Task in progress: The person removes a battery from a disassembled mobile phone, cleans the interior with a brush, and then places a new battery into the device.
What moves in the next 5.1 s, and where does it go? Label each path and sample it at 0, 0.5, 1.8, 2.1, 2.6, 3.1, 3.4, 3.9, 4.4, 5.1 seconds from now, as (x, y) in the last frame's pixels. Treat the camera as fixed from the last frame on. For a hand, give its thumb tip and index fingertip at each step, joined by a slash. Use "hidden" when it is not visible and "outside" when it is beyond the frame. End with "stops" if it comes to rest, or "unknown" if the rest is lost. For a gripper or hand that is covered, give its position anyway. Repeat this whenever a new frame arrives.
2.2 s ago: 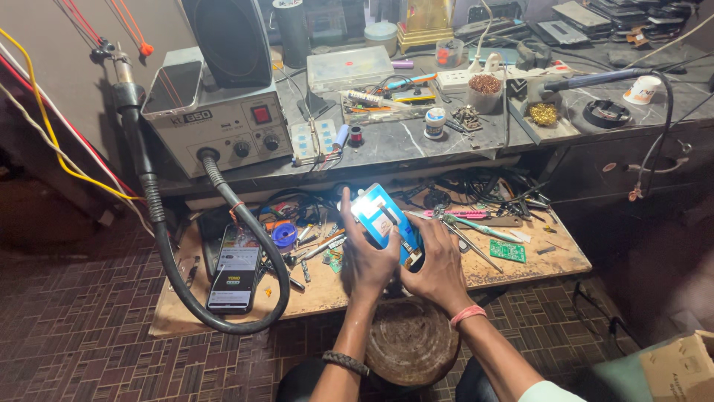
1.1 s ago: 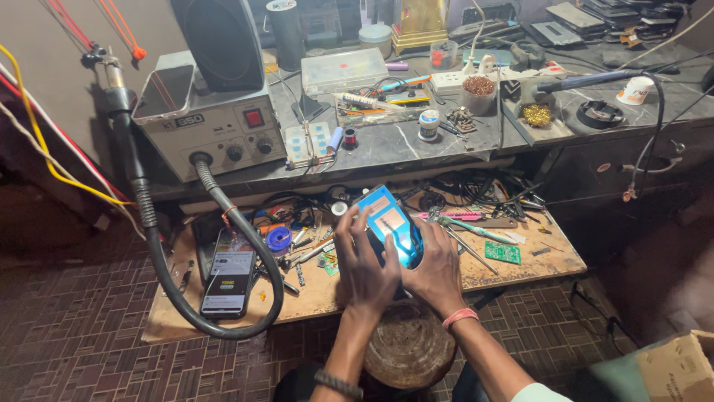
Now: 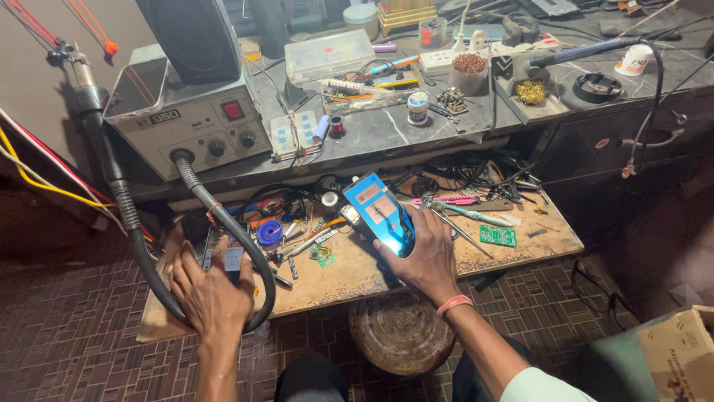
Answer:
replacement phone screen with blue back and black printed front: (380, 214) (381, 213) (372, 218) (372, 217) (379, 214) (370, 215) (361, 217) (358, 216) (360, 216) (362, 223)
disassembled phone frame: (361, 224) (360, 225) hidden hidden hidden (365, 253) stops
left hand: (248, 260)/(226, 237) (294, 250)/(287, 235) (384, 237)/(375, 218) (385, 238)/(374, 219) (379, 230)/(373, 223) (371, 226)/(364, 219) (365, 225)/(355, 222) (367, 223)/(358, 220) (367, 225)/(358, 221) (371, 231)/(367, 224)
right hand: (379, 245)/(404, 209) (379, 244)/(406, 206) (386, 245)/(394, 212) (395, 238)/(400, 235) (399, 231)/(401, 227) (412, 225)/(413, 210) (412, 230)/(417, 238) (399, 257)/(395, 225) (389, 258)/(394, 230) (396, 255)/(392, 233)

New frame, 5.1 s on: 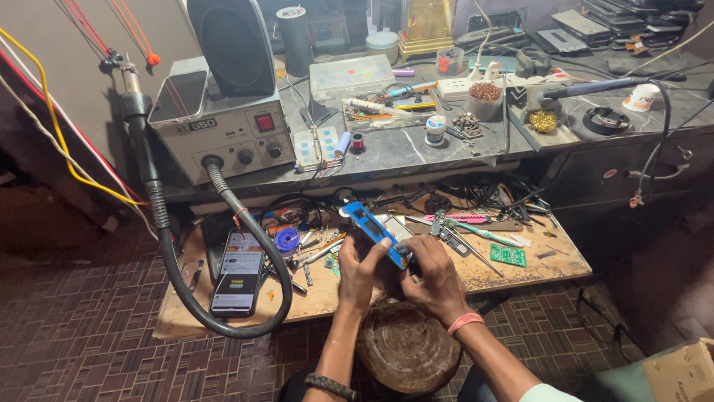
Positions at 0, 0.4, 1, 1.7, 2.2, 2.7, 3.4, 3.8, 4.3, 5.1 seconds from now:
replacement phone screen with blue back and black printed front: (375, 234) (386, 228) (389, 225) (395, 230) (395, 228) (398, 231) (421, 197) (410, 160) (405, 160) (403, 156)
left hand: (385, 243)/(379, 236) (375, 239)/(366, 230) (376, 238)/(364, 228) (375, 239)/(373, 226) (383, 240)/(379, 223) (386, 243)/(382, 227) stops
right hand: (406, 268)/(404, 246) (419, 262)/(415, 236) (415, 254)/(416, 236) (412, 255)/(409, 245) (410, 257)/(406, 249) (415, 254)/(412, 250) (429, 227)/(426, 221) (421, 179)/(416, 180) (415, 173)/(413, 175) (459, 180)/(440, 187)

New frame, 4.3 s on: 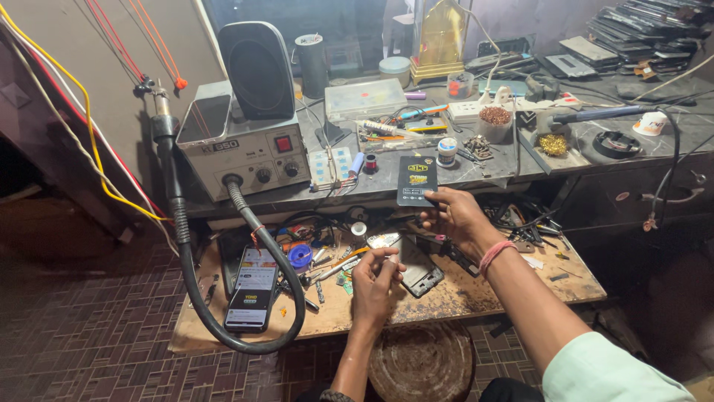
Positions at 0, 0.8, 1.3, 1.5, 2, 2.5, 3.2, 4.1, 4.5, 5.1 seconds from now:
disassembled phone frame: (407, 264) (407, 264) (398, 265) (398, 267) (392, 263) (395, 265) (398, 263) stops
left hand: (393, 260)/(398, 252) (390, 255)/(395, 252) (363, 251)/(375, 254) (372, 254)/(375, 257) (385, 257)/(381, 246) (383, 257)/(379, 248) (384, 257)/(381, 248) (392, 255)/(377, 250) (397, 259)/(383, 252) (393, 268)/(368, 245)
right hand: (427, 193)/(425, 196) (470, 201)/(452, 207) (396, 286)/(427, 258) (399, 285)/(426, 259) (403, 289)/(423, 243) (405, 289)/(420, 254) (424, 264)/(425, 256) (403, 297)/(421, 256) (406, 297)/(423, 253) (412, 297)/(422, 246)

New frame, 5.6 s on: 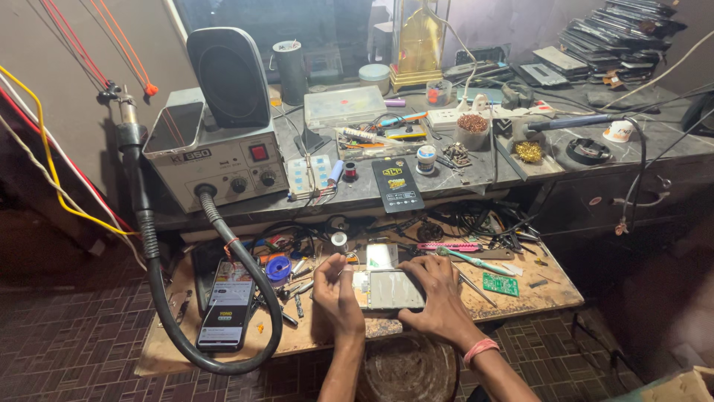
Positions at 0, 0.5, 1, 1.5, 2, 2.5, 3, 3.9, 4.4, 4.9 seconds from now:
silver phone battery with yellow edge: (382, 257) (382, 257) (382, 256) (384, 253) (390, 245) (382, 247) (375, 248) stops
green and white toothbrush: (476, 262) (476, 262) (476, 262) (476, 262) (476, 262) (476, 262) (476, 262) (478, 242) (415, 297) (412, 300)
left hand: (345, 268)/(340, 257) (363, 270)/(360, 262) (380, 258)/(359, 250) (389, 256)/(365, 251) (384, 236)/(376, 230) (384, 251)/(390, 244) (388, 290)/(367, 255) (401, 316)/(377, 274) stops
right hand: (405, 316)/(404, 269) (403, 311)/(400, 267) (402, 315)/(399, 269) (403, 314)/(399, 269) (405, 313)/(398, 269) (406, 310)/(400, 272) (410, 301)/(401, 273) (480, 258)/(489, 250) (423, 304)/(415, 285) (414, 307)/(403, 287)

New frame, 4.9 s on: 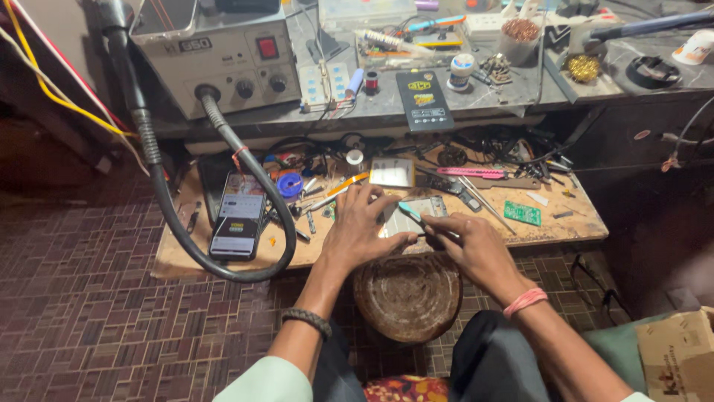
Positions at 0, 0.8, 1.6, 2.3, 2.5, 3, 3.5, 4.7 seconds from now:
green and white toothbrush: (431, 227) (434, 235) (420, 227) (424, 236) (425, 232) (412, 233) (411, 233) (425, 227)
left hand: (414, 241)/(398, 199) (414, 241)/(397, 200) (409, 241)/(397, 201) (410, 243)/(396, 200) (410, 243)/(398, 199) (406, 241)/(393, 179) stops
right hand: (432, 234)/(422, 214) (442, 247)/(432, 230) (420, 235)/(424, 228) (421, 242)/(427, 234) (422, 236)/(429, 230) (413, 241)/(422, 237) (409, 242)/(416, 236) (425, 232)/(432, 227)

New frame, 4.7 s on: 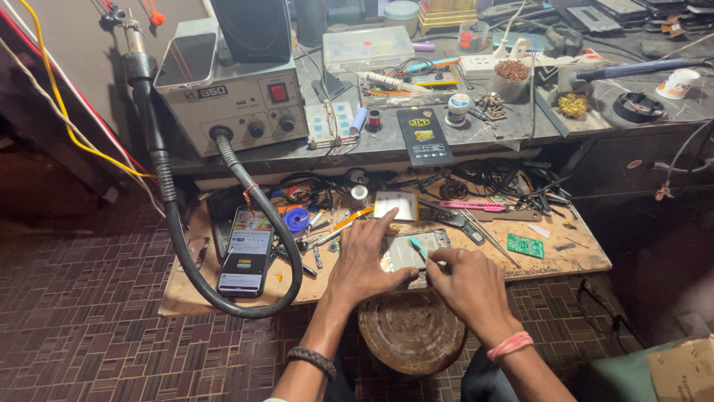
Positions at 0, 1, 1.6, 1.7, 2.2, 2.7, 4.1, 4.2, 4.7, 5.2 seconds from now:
green and white toothbrush: (427, 258) (488, 229) (496, 212) (492, 204) (485, 192) hidden (507, 223) stops
pink utility knife: (472, 205) (472, 205) (472, 205) (472, 205) (468, 202) (477, 185) (427, 239) stops
left hand: (412, 275)/(393, 207) (413, 276)/(390, 210) (412, 274)/(390, 210) (413, 274)/(389, 211) (413, 274)/(389, 210) (412, 273)/(389, 210) (414, 272)/(398, 233) stops
right hand: (428, 262)/(434, 257) (487, 235)/(497, 234) (494, 232)/(497, 223) (490, 225)/(487, 212) (478, 208)/(481, 197) (479, 201)/(487, 191) (441, 249)/(426, 231) (438, 248)/(424, 232) (447, 251)/(423, 237) (453, 254)/(423, 237)

